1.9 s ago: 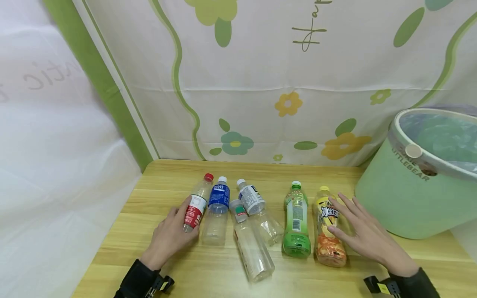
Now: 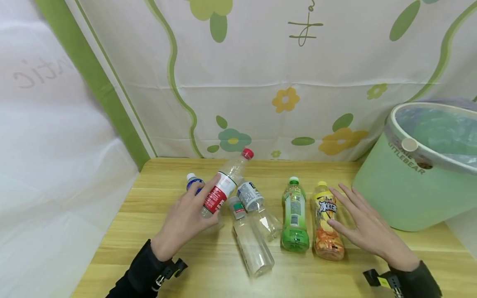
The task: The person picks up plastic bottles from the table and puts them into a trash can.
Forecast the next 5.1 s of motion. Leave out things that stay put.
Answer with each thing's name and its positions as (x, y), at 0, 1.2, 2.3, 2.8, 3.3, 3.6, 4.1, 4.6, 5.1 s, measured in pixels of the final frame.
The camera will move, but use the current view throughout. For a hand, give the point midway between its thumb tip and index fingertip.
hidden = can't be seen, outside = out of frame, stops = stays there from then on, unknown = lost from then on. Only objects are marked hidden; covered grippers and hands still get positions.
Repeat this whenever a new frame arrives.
clear bottle with red label: (224, 186) (273, 207) (294, 216) (296, 222) (296, 224) (296, 225) (301, 221) (311, 214) (321, 208)
left hand: (218, 196) (265, 216) (289, 224) (293, 229) (293, 231) (292, 232) (286, 230) (252, 220) (224, 218)
right hand: (332, 207) (330, 205) (311, 220) (311, 218) (311, 220) (311, 223) (315, 219) (330, 213) (341, 211)

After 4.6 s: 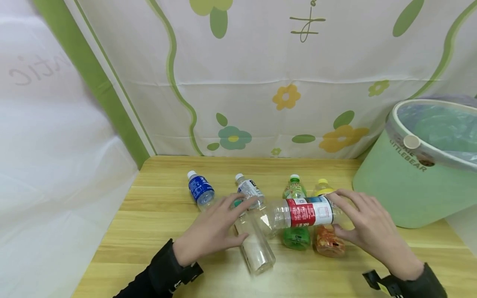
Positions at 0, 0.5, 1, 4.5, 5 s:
clear bottle with red label: (313, 212) (323, 206) (341, 200) hidden hidden
left hand: (253, 218) (225, 216) (206, 209) (201, 209) (202, 208)
right hand: (332, 211) (343, 209) (365, 203) unknown

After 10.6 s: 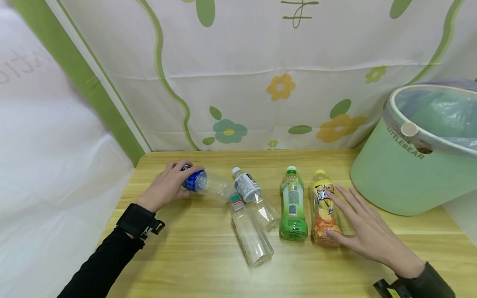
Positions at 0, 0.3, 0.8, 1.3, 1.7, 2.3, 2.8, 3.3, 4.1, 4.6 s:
clear bottle with blue label: (206, 184) (209, 178) (221, 177) (237, 181) (248, 183) (267, 189) (279, 195) (293, 202) (307, 209) (309, 211)
left hand: (196, 182) (200, 178) (213, 179) (230, 183) (241, 185) (260, 190) (273, 197) (286, 204) (300, 210) (302, 212)
right hand: (330, 215) (332, 213) (334, 210) (336, 209) (335, 208) (332, 204) (325, 206) (321, 209) stops

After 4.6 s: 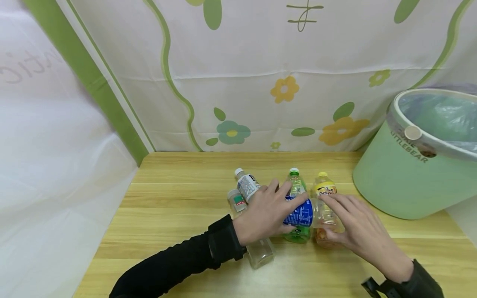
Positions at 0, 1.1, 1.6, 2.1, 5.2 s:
clear bottle with blue label: (312, 213) (314, 212) (319, 212) (323, 214) hidden
left hand: (304, 214) (283, 207) (250, 199) (220, 197) (205, 198)
right hand: (323, 212) (328, 214) (332, 215) (337, 216) unknown

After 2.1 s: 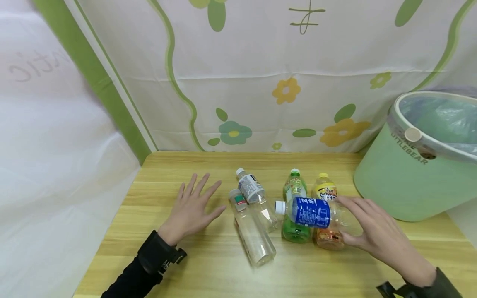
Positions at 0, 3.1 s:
left hand: (221, 197) (206, 197)

